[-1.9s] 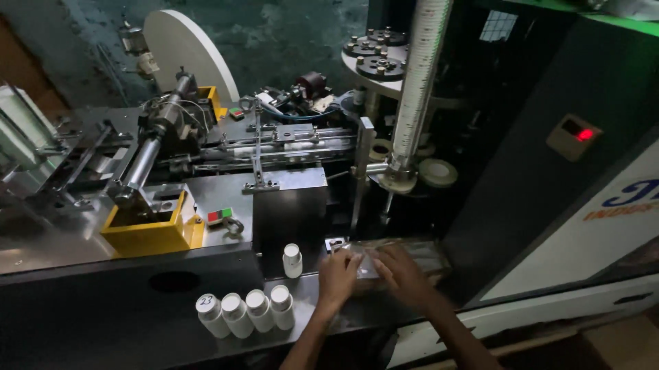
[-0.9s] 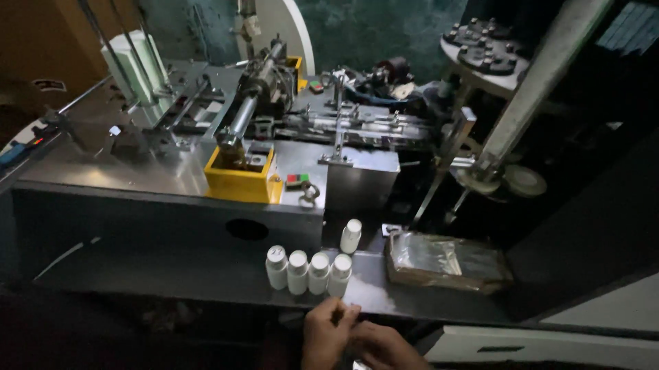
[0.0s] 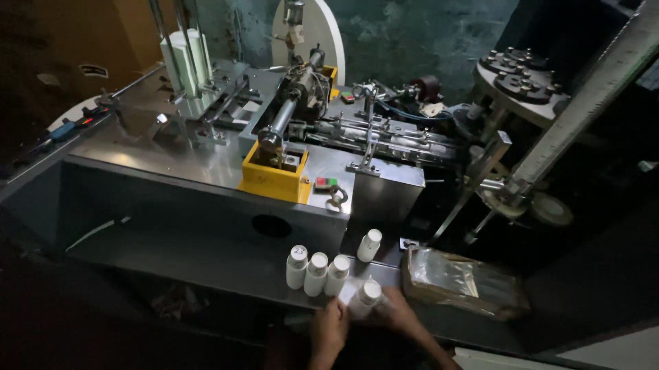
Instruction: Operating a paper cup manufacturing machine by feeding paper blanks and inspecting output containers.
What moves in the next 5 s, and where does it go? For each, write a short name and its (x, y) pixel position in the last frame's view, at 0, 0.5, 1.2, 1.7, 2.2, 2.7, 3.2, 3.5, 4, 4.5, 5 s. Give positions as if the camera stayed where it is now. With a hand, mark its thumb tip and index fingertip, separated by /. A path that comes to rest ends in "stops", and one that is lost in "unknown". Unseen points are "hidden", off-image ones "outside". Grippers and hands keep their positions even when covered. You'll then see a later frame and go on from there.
white paper cup stack: (366, 298) outside hidden hidden hidden hidden hidden hidden hidden hidden hidden
white paper cup stack: (338, 274) (338, 274) (338, 274) (338, 274) (338, 274) (338, 274) (338, 274) (345, 295) (380, 341) hidden hidden
clear plastic sleeve: (360, 295) outside hidden hidden hidden hidden hidden hidden hidden hidden hidden
clear plastic sleeve: hidden hidden (435, 271) (428, 267) (358, 344) outside (331, 272) (343, 292) (377, 337) hidden hidden
left hand: (341, 302)/(338, 309) (377, 324)/(389, 319) (396, 336)/(394, 329) (401, 301)/(387, 269) (346, 323)/(346, 337) (342, 357)/outside (319, 279)/(317, 281) (330, 302)/(325, 308) (366, 315)/(367, 315) (371, 320)/(369, 315) (370, 334)/(366, 322)
right hand: (371, 303)/(369, 300) (373, 316)/(365, 325) (447, 301)/(449, 297) (430, 298)/(428, 285) (406, 324)/(399, 316) (382, 359)/(377, 361) (339, 265)/(336, 263) (353, 302)/(354, 296) (367, 306)/(356, 306) unknown

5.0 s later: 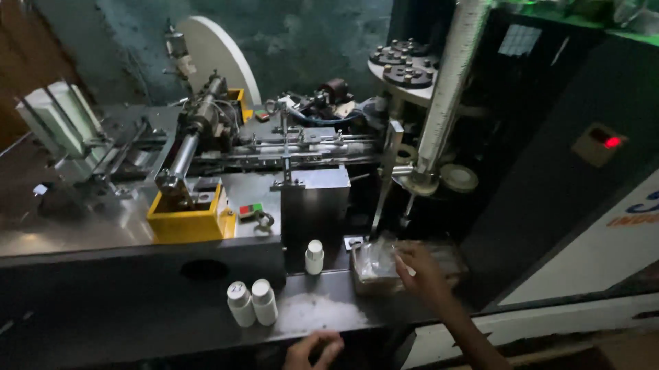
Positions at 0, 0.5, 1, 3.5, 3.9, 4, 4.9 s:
tall white paper cup stack: (456, 67) (456, 67) (456, 67) outside (344, 13) (287, 203) (288, 294)
clear plastic sleeve: (381, 257) (339, 316) (315, 336) hidden hidden hidden hidden
left hand: (339, 348)/(334, 336) (334, 322)/(332, 331) (319, 323)/(309, 330) unknown
right hand: (397, 263)/(395, 258) (356, 324)/(352, 303) (324, 327)/(319, 324) (456, 4)/outside (360, 148)/(353, 102) (341, 266)/(326, 228) (292, 320)/(286, 299)

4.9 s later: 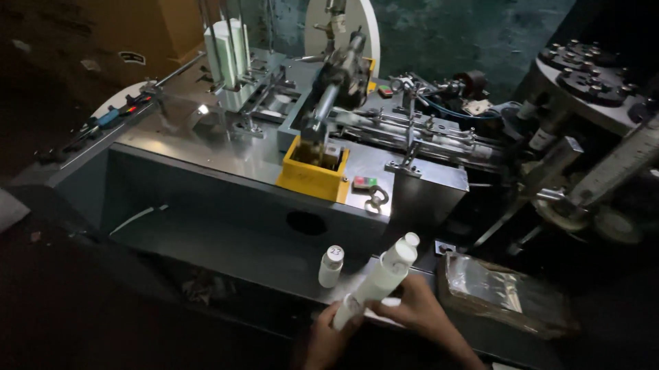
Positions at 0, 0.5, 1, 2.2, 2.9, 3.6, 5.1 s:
short white paper cup stack: (411, 248) (411, 248) (411, 248) (411, 248) (406, 266) (410, 268) hidden
tall white paper cup stack: (376, 283) (362, 320) (362, 312) (391, 318) (396, 280) (398, 284) (388, 279)
white paper cup stack: (608, 170) (608, 170) (608, 170) (608, 170) (608, 170) (608, 170) (493, 147)
left hand: (363, 317)/(356, 312) (374, 335)/(358, 312) (378, 325)/(361, 309) (392, 337)/(374, 299) (386, 350)/(376, 317) (407, 331)/(399, 307) (300, 291)/(297, 269)
right hand: (370, 308)/(369, 286) (361, 288)/(359, 262) (386, 272)/(381, 253) (386, 328)/(385, 307) (391, 292)/(391, 275) (400, 282)/(403, 259) (476, 228)/(495, 177)

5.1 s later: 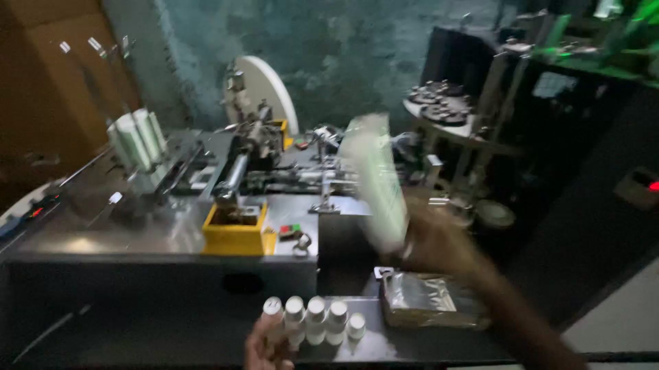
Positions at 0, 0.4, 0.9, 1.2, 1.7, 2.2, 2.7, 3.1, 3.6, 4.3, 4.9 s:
white paper cup stack: (376, 185) (374, 359) outside (351, 367) (347, 362) (245, 313) stops
white paper cup stack: (355, 329) (355, 329) (365, 317) (365, 321) (364, 319) (364, 318) (364, 318) (364, 318) (364, 318) (364, 318) (365, 332)
clear plastic sleeve: hidden hidden hidden hidden hidden (411, 292) (412, 288) (413, 294) outside outside (363, 330)
left hand: (264, 359)/(258, 337) outside/(363, 361) outside/(346, 368) outside/(351, 356) outside/(347, 351) (252, 318)/(244, 314) outside/(309, 362) outside/(363, 335) (374, 360)/outside outside (350, 337)/(348, 343)
right hand: (392, 250)/(393, 206) outside/(369, 346) (365, 332)/(363, 305) (373, 343)/(373, 308) (365, 325)/(370, 294) (423, 283)/(422, 278) (430, 285)/(428, 283) (430, 303)/(431, 292) outside/(389, 339) outside (377, 329)/(380, 332)

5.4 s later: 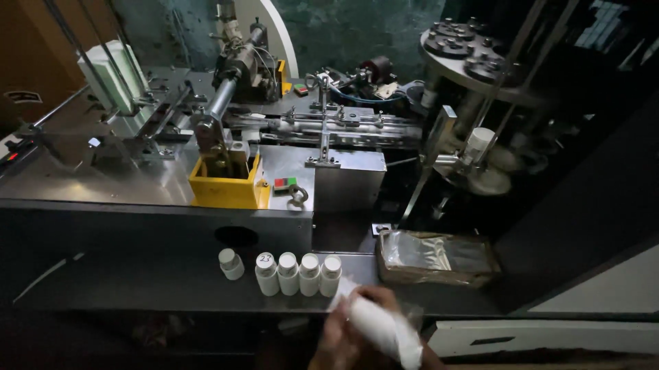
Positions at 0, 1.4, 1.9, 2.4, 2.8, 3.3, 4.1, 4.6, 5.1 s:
tall white paper cup stack: (329, 275) (329, 275) (329, 275) (329, 275) (329, 275) (347, 292) hidden hidden hidden
clear plastic sleeve: hidden (398, 262) (353, 327) (361, 341) (335, 270) (345, 292) hidden hidden hidden
clear plastic sleeve: hidden hidden hidden hidden hidden hidden hidden (411, 251) (381, 281)
left hand: (342, 301)/(357, 299) (370, 298)/(359, 270) (334, 309)/(335, 325) (346, 332)/(344, 341) (318, 274)/(316, 276) (312, 296)/(328, 291) (377, 338)/(374, 329) (376, 345)/(375, 337) (359, 289)/(357, 302)
right hand: (361, 304)/(359, 295) (393, 302)/(392, 294) (386, 305)/(385, 294) (371, 324)/(381, 334) (338, 263)/(336, 268) (350, 295)/(349, 287) (400, 358)/(395, 340) (430, 256)/(431, 253) (399, 300)/(393, 279)

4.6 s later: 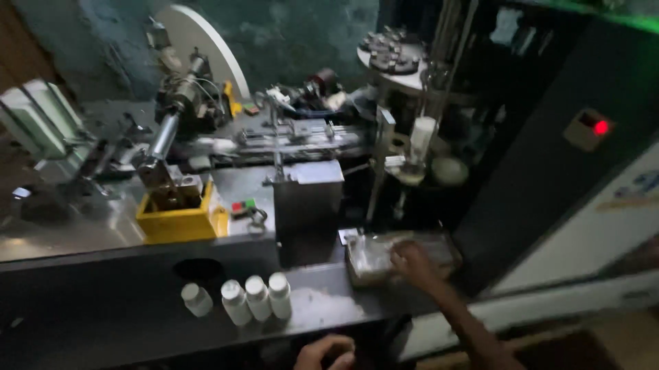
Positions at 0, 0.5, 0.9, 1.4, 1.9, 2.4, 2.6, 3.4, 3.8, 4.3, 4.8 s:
white paper cup stack: (280, 295) (280, 295) (280, 295) (280, 295) (280, 295) (305, 314) (319, 311) hidden hidden hidden hidden
clear plastic sleeve: (375, 254) (346, 289) (319, 339) (310, 350) (311, 333) (301, 312) (317, 310) hidden hidden hidden hidden
clear plastic sleeve: hidden hidden hidden hidden hidden hidden hidden hidden (372, 251) (331, 308) (309, 339)
left hand: (351, 355)/(349, 347) (326, 301)/(325, 315) (299, 316)/(300, 333) (296, 319)/(296, 339) (282, 317)/(291, 320) (291, 328)/(289, 334) (293, 327)/(293, 328) (340, 349)/(334, 333) (344, 346)/(343, 335) (314, 307)/(313, 322) (302, 321)/(300, 341)
right hand: (393, 257)/(394, 253) (365, 305)/(356, 286) (348, 303)/(345, 294) (327, 339)/(313, 334) (320, 299)/(310, 310) (322, 320)/(316, 308) (332, 314)/(327, 304) (375, 366)/(362, 344) (391, 268)/(388, 266) (347, 314)/(344, 290) (324, 334)/(315, 331)

